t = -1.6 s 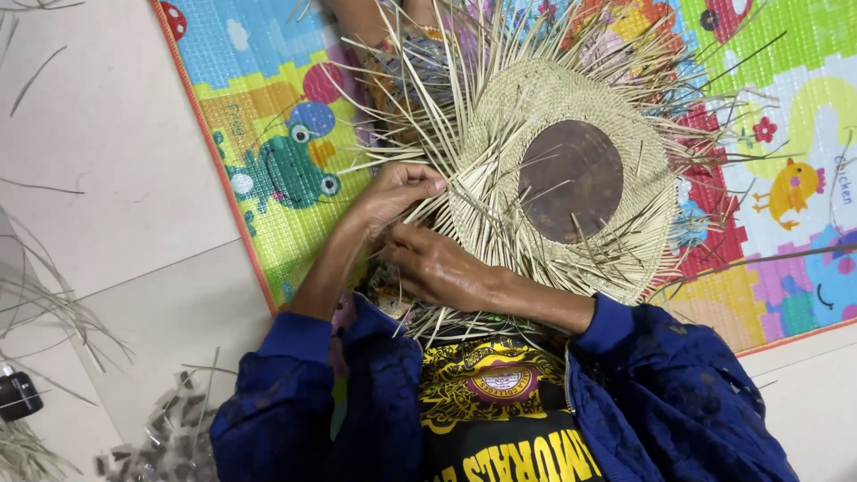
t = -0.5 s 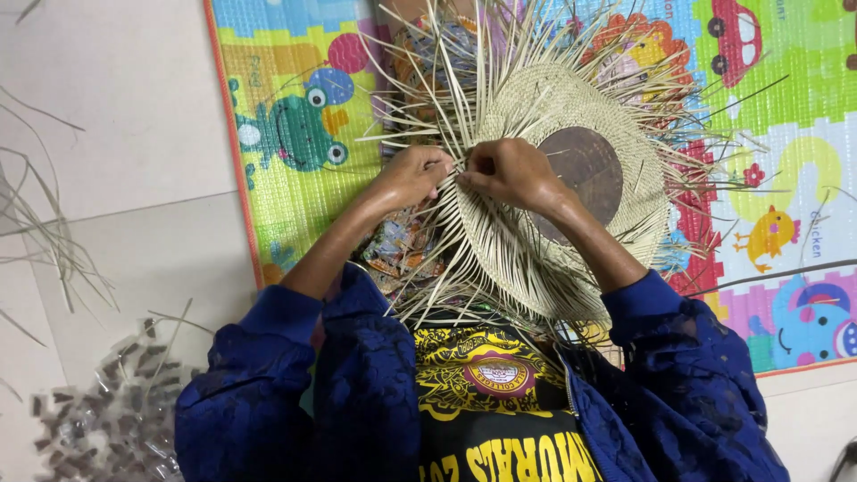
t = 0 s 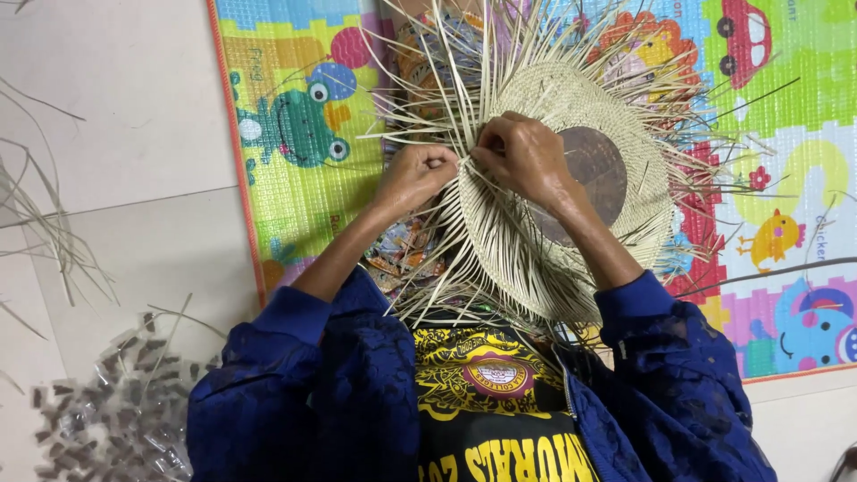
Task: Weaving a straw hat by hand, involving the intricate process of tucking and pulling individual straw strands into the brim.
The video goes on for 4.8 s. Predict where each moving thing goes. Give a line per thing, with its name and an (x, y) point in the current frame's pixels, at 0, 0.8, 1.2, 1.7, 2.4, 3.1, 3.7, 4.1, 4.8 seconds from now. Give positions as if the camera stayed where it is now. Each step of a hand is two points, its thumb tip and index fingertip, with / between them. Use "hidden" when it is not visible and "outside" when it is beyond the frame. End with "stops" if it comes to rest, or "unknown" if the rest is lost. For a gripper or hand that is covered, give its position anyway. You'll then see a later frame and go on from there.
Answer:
left hand: (454, 169)/(459, 167) (451, 165)/(455, 164) (450, 163)/(457, 167) (449, 161)/(450, 164) (451, 155)/(453, 165) (455, 153)/(444, 154) (452, 140)/(449, 139) (450, 131)/(442, 139) (444, 135)/(454, 152)
right hand: (481, 154)/(489, 149) (467, 164)/(461, 153) (466, 175)/(467, 169) (465, 140)/(463, 132) (474, 168)/(471, 153) (473, 128)/(466, 116) (470, 144)/(470, 129) (470, 160)/(468, 151) (467, 208)/(458, 203)

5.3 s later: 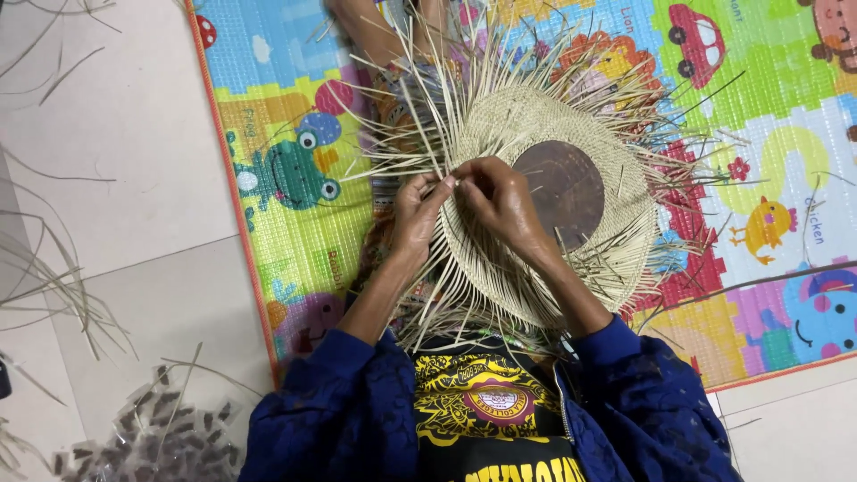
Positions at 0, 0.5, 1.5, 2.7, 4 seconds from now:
left hand: (452, 179)/(449, 175) (452, 184)/(450, 176) (442, 199)/(443, 200) (429, 192)/(436, 187) (432, 196)/(434, 192)
right hand: (464, 188)/(459, 174) (459, 188)/(453, 175) (390, 251)/(390, 244) (442, 210)/(456, 213) (437, 184)/(433, 168)

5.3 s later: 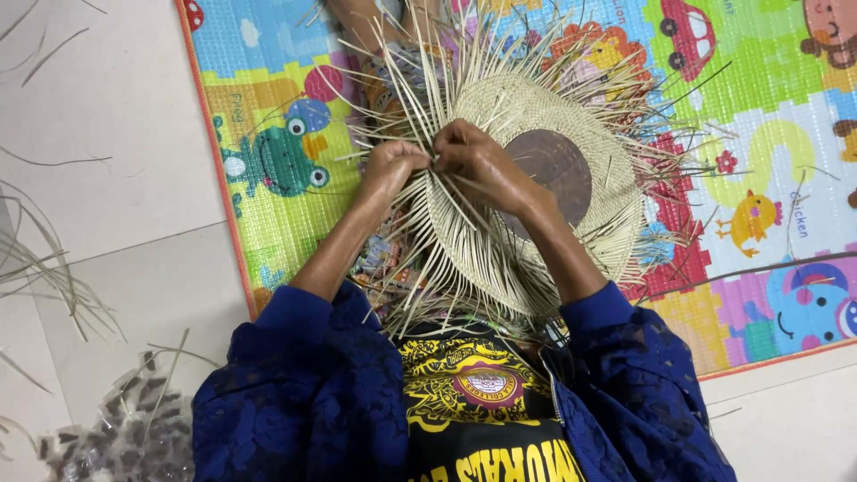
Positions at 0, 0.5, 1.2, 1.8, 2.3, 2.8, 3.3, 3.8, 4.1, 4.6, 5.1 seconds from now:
left hand: (427, 159)/(424, 157) (434, 170)/(428, 174) (429, 158)/(426, 156) (434, 165)/(435, 171) (441, 160)/(435, 153) (439, 164)/(429, 145) (419, 162)/(421, 160) (437, 167)/(437, 168) (435, 169)/(432, 172) (429, 166)/(434, 163) (441, 166)/(442, 164)
right hand: (436, 176)/(441, 175) (436, 139)/(432, 133) (444, 171)/(444, 163) (452, 165)/(442, 154) (449, 161)/(439, 150) (422, 184)/(422, 178) (395, 205)/(396, 203) (400, 211)/(391, 204) (555, 105)/(526, 102) (445, 175)/(457, 183) (467, 149)/(477, 147)

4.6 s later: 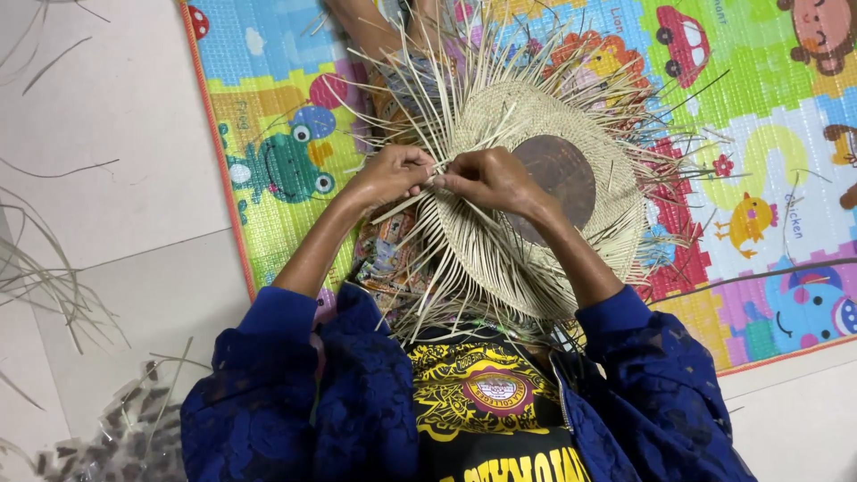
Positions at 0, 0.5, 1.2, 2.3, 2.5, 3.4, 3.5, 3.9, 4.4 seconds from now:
left hand: (427, 173)/(432, 170) (438, 173)/(440, 171) (432, 167)/(428, 171) (438, 171)/(432, 175) (439, 166)/(435, 164) (439, 167)/(429, 169) (439, 168)/(432, 173) (432, 166)/(433, 161) (440, 163)/(433, 158)
right hand: (443, 182)/(454, 189) (464, 156)/(474, 154) (447, 171)/(440, 163) (444, 151)/(441, 147) (444, 154)/(445, 146) (442, 139)/(440, 138) (449, 134)/(446, 131) (443, 160)/(440, 150) (488, 216)/(479, 215)

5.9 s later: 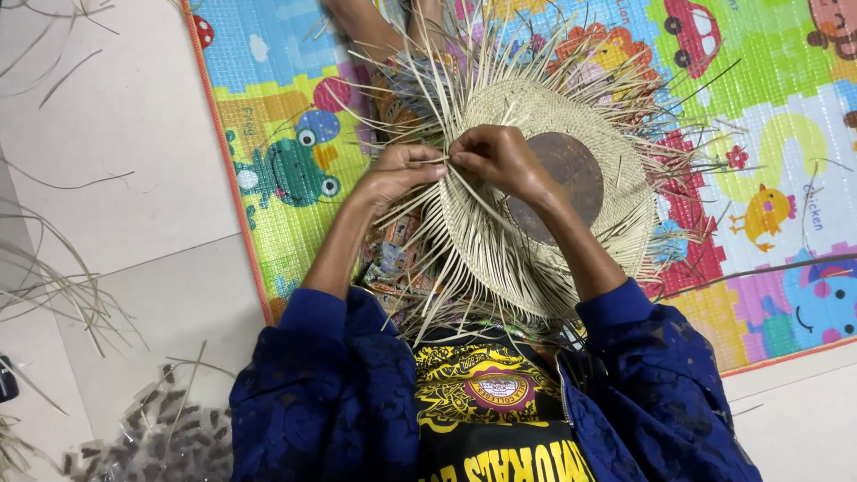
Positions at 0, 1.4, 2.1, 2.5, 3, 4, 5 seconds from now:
right hand: (459, 164)/(460, 158) (457, 159)/(464, 155) (468, 152)/(471, 145) (445, 163)/(446, 156) (449, 182)/(449, 174) (452, 164)/(442, 132) (441, 141)/(440, 132)

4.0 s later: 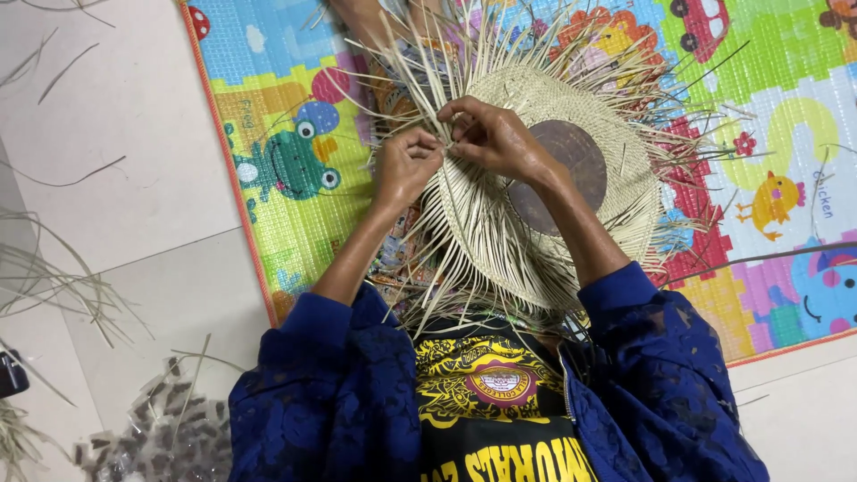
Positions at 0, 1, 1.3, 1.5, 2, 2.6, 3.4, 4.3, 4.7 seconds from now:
right hand: (455, 153)/(445, 120) (444, 129)/(442, 120) (450, 143)/(451, 130) (451, 148)/(452, 135) (463, 158)/(455, 164) (459, 151)/(447, 141) (461, 152)/(449, 135) (461, 153)/(448, 140) (459, 156)/(468, 149)

